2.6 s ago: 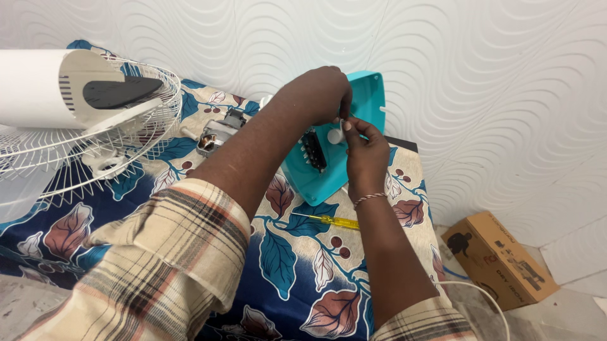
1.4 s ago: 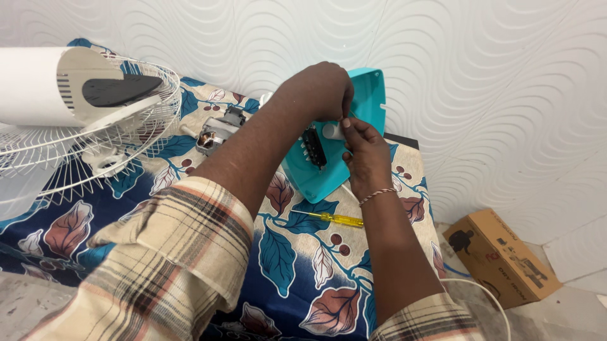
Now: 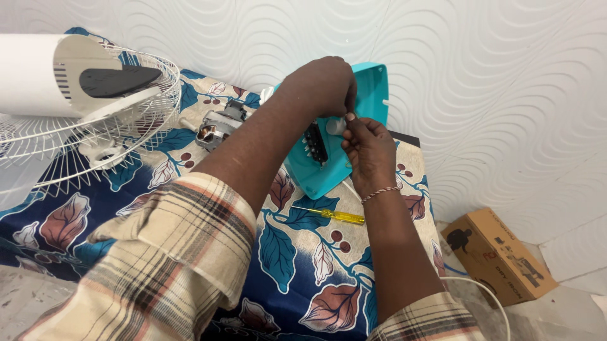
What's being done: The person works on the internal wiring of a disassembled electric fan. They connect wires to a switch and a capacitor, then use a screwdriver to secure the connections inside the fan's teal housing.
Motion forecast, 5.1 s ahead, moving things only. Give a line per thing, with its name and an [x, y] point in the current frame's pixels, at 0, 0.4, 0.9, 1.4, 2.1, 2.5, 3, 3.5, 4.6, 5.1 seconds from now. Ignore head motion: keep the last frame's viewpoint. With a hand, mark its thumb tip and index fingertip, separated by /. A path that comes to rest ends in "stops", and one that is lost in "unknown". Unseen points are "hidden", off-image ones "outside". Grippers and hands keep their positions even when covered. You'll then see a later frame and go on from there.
yellow screwdriver: [339, 215] [339, 215] [339, 215] [329, 204] [378, 138] [377, 133] [376, 133] [376, 133] [390, 123] [386, 121]
left hand: [344, 118]/[347, 110] [342, 120]/[345, 107] [341, 113]/[347, 104] [340, 113]/[347, 105] [341, 110]/[348, 103] [341, 115]/[347, 106] [341, 115]/[346, 105] [341, 116]/[346, 107] [334, 113]/[344, 109] [333, 113]/[342, 111]
right hand: [351, 115]/[357, 120] [350, 117]/[355, 120] [339, 150]/[341, 160] [336, 213]/[338, 203] [387, 134]/[385, 137] [385, 129]/[384, 132] [383, 129]/[382, 133] [382, 129]/[384, 129] [390, 113]/[403, 116] [389, 115]/[406, 109]

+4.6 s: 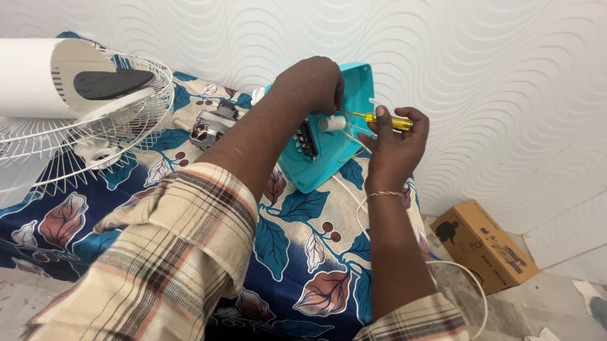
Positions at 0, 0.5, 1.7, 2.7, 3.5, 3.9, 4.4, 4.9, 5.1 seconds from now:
yellow screwdriver: [380, 119] [376, 117] [373, 125] [374, 122] [374, 120] [373, 120] [369, 117] [363, 124] [365, 123]
left hand: [327, 111]/[336, 107] [326, 111]/[334, 109] [315, 110]/[334, 109] [327, 114]/[336, 107] [326, 113]/[334, 109] [325, 113]/[335, 109] [320, 95]/[352, 92] [316, 98]/[347, 95] [317, 99]/[346, 96]
right hand: [380, 109]/[393, 112] [379, 111]/[395, 105] [383, 117]/[389, 116] [386, 114]/[388, 119] [382, 117]/[392, 109] [378, 115]/[387, 119] [372, 116]/[381, 112] [365, 111]/[373, 118] [362, 114]/[370, 117]

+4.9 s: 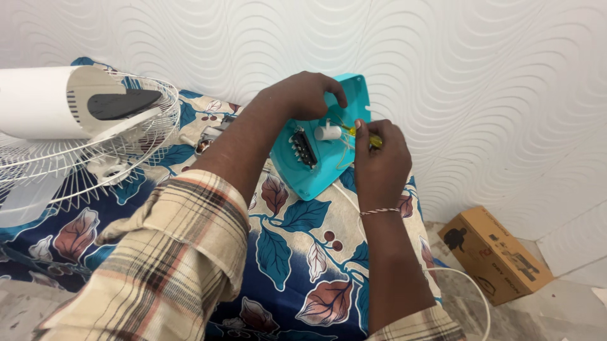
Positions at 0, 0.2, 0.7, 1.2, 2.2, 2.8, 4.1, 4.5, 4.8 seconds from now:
teal plastic fan base housing: [321, 138] [321, 138] [321, 138] [320, 138] [322, 136] [322, 137] [313, 137] [303, 129] [303, 129]
yellow screwdriver: [358, 134] [361, 132] [368, 126] [366, 128] [369, 121] [368, 129] [342, 199] stops
left hand: [313, 110]/[343, 106] [314, 111]/[342, 107] [315, 115]/[338, 112] [314, 116]/[337, 112] [314, 116]/[339, 112] [316, 118]/[339, 113] [287, 101]/[290, 83] [269, 108]/[268, 88] [270, 112]/[268, 91]
right hand: [359, 121]/[368, 127] [357, 124]/[365, 126] [371, 120]/[377, 123] [371, 121]/[378, 114] [375, 120]/[385, 113] [369, 118]/[384, 134] [360, 145]/[361, 142] [348, 152]/[350, 141] [352, 149]/[350, 143]

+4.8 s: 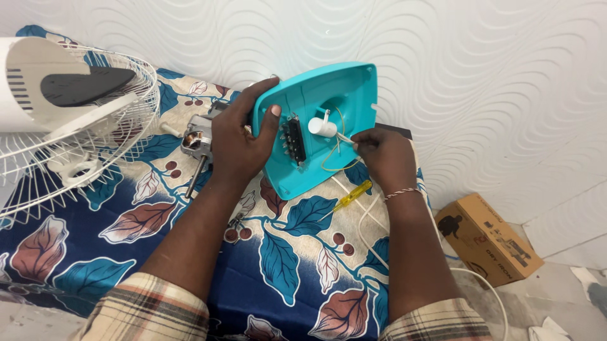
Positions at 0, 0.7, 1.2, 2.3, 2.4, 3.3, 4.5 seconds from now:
left hand: [277, 107]/[274, 81] [280, 121]/[274, 92] [280, 122]/[274, 91] [279, 122]/[274, 97] stops
right hand: [359, 145]/[357, 138] [372, 139]/[373, 126] [357, 142]/[355, 138] [342, 139]/[344, 134] [344, 137]/[345, 132] [352, 131]/[350, 122] [380, 138]/[378, 130]

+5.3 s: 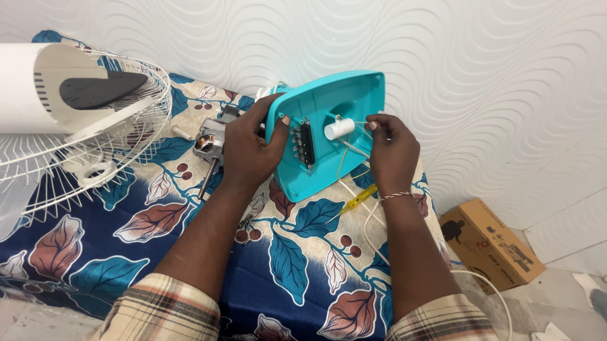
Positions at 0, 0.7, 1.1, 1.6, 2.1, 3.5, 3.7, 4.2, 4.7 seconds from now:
white cylindrical capacitor with wires: [340, 129] [345, 120] [347, 119] [347, 123] [346, 126] [335, 102] [323, 116] stops
right hand: [372, 123]/[369, 119] [376, 111]/[381, 101] [375, 111]/[384, 104] [380, 113]/[384, 107] [400, 121]/[405, 114] [338, 138]/[342, 98] [328, 135]/[317, 116] [338, 141]/[336, 126] [331, 180]/[324, 188]

